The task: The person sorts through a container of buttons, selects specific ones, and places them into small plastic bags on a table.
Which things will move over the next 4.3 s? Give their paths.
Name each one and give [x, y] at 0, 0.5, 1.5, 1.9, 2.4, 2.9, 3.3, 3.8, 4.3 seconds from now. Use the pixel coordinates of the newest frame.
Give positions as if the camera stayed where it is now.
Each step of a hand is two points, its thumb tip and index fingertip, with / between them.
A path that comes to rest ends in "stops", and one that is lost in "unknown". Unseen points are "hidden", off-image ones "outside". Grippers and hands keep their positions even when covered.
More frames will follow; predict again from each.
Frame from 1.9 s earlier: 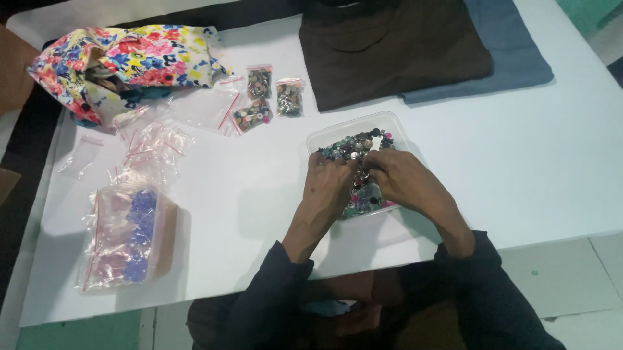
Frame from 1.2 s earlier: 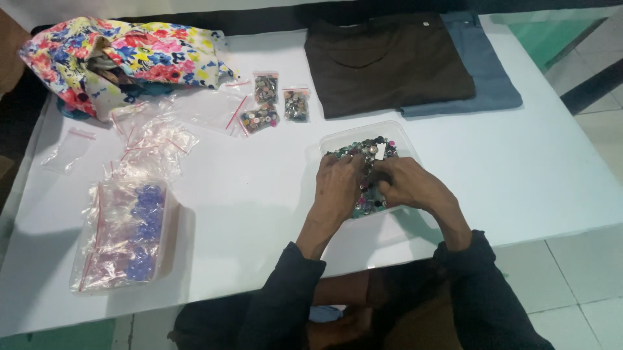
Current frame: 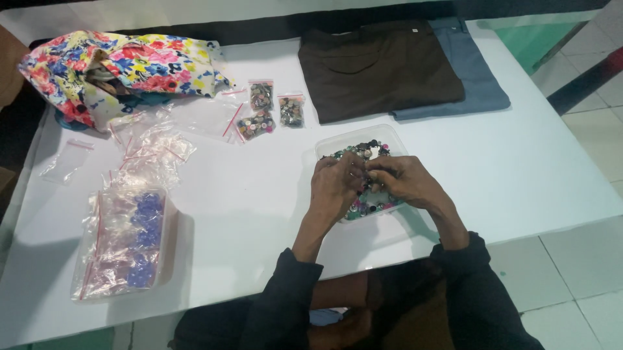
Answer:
small purple-blue buttons: hidden hidden [288, 199] [272, 213] stops
left hand: [356, 182]/[361, 167] [361, 180]/[359, 167] [281, 208]/[277, 198] [266, 223]/[261, 207] [267, 223]/[259, 206] [269, 223]/[258, 204] [342, 199]/[348, 192] [364, 187]/[365, 171] [356, 185]/[364, 177]
right hand: [374, 174]/[363, 168] [372, 173]/[363, 171] [289, 209]/[283, 203] [272, 221]/[270, 217] [275, 225]/[270, 201] [277, 228]/[273, 205] [380, 188]/[378, 186] [367, 179]/[361, 175] [367, 183]/[364, 178]

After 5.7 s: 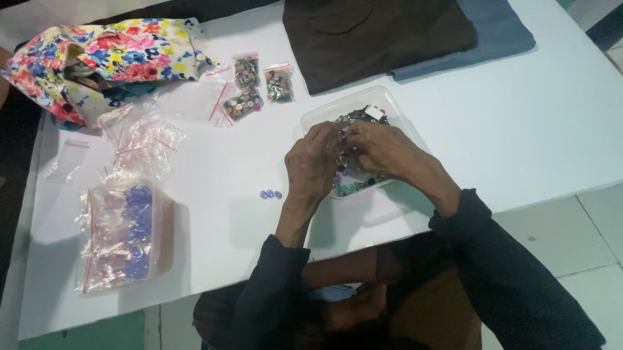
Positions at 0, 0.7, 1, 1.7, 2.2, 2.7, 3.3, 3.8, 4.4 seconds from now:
left hand: [338, 137]/[341, 129] [336, 138]/[337, 130] [343, 142]/[336, 133] [337, 138]/[337, 128] [339, 137]/[343, 129] [344, 141]/[341, 125] [286, 181]/[276, 172] [265, 215]/[253, 203] [264, 216]/[247, 195]
right hand: [356, 155]/[348, 148] [355, 163]/[353, 157] [354, 181]/[349, 174] [363, 152]/[355, 144] [358, 140]/[349, 138] [359, 139]/[350, 121] [309, 181]/[297, 176] [270, 214]/[267, 210] [266, 214]/[267, 193]

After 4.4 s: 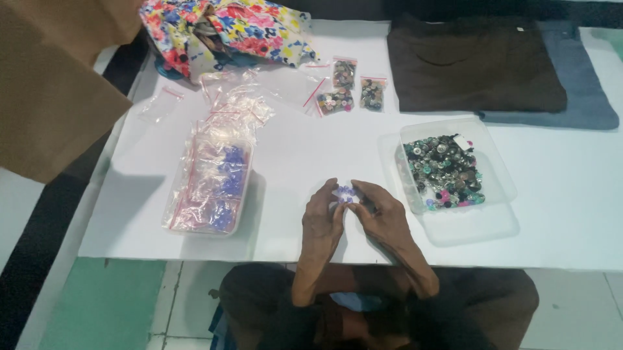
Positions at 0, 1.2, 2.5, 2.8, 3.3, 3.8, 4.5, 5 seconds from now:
left hand: [344, 204]/[335, 181] [400, 217]/[398, 195] [435, 166]/[451, 161] [428, 170]/[438, 159] [433, 173]/[441, 164] [428, 170]/[433, 170] [429, 168]/[434, 166] [432, 173]/[438, 166]
right hand: [348, 203]/[354, 184] [446, 189]/[445, 183] [442, 180]/[435, 177] [441, 179]/[433, 173] [459, 168]/[450, 155] [432, 180]/[430, 177] [458, 168]/[446, 169] [469, 168]/[473, 169]

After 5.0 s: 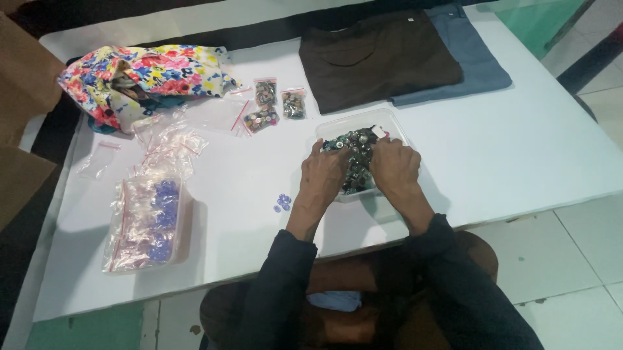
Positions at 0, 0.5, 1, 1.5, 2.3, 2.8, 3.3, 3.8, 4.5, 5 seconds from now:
right hand: [382, 151]/[386, 151] [368, 157]/[372, 161] [368, 160]/[368, 157] [380, 133]/[371, 141] [383, 173]/[381, 167] [382, 155]/[379, 153] [366, 173]/[373, 182] [358, 180]/[348, 181] [366, 151]/[356, 147] [362, 167]/[355, 165]

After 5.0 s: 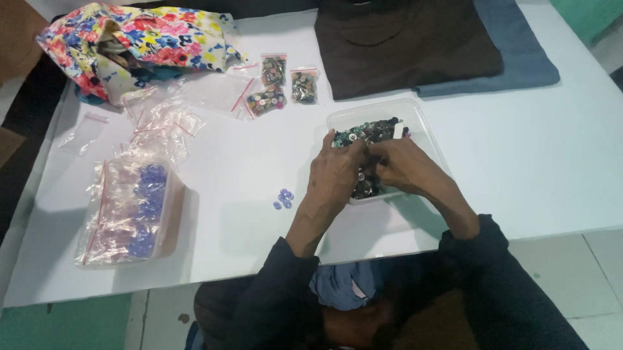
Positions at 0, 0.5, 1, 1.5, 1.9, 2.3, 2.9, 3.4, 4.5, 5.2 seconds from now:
left hand: [357, 156]/[359, 152] [358, 156]/[364, 151] [290, 179]/[283, 166] [270, 217]/[270, 207] [274, 217]/[267, 203] [273, 216]/[270, 202] [271, 218]/[269, 204] [270, 219]/[268, 205] [212, 179]/[206, 165] [216, 188]/[203, 162]
right hand: [375, 167]/[367, 164] [370, 163]/[364, 155] [322, 194]/[316, 190] [285, 220]/[284, 214] [277, 219]/[278, 201] [276, 220]/[271, 192] [274, 222]/[268, 195] [271, 223]/[270, 200] [193, 139]/[186, 129] [205, 135]/[205, 134]

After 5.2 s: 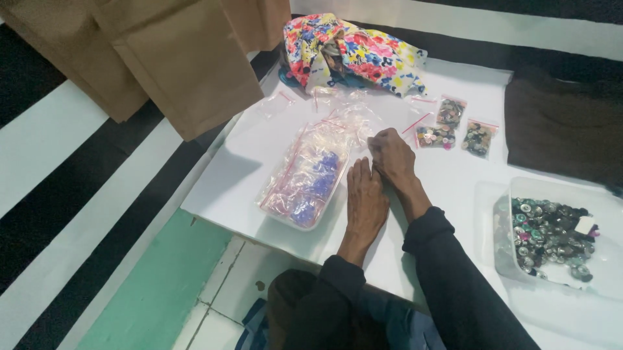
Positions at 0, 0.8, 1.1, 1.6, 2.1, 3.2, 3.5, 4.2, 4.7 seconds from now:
small clear zip bag with red seal: [366, 142] [399, 156] [403, 173] [409, 168] [400, 165] [385, 161] [388, 162] [400, 161] [396, 162]
left hand: [377, 194]/[377, 168] [387, 166]/[367, 151] [401, 177]/[391, 162] [402, 173]/[399, 172] [412, 175]/[408, 168] [389, 169]/[390, 174] [393, 171]/[391, 176] [389, 177]/[393, 172] [387, 173]/[387, 165]
right hand: [373, 144]/[372, 143] [426, 157]/[416, 155] [416, 165]/[420, 157] [418, 164]/[449, 143] [410, 178]/[409, 163] [395, 187]/[391, 157] [406, 185]/[400, 156] [413, 175]/[415, 164] [413, 192]/[405, 176]

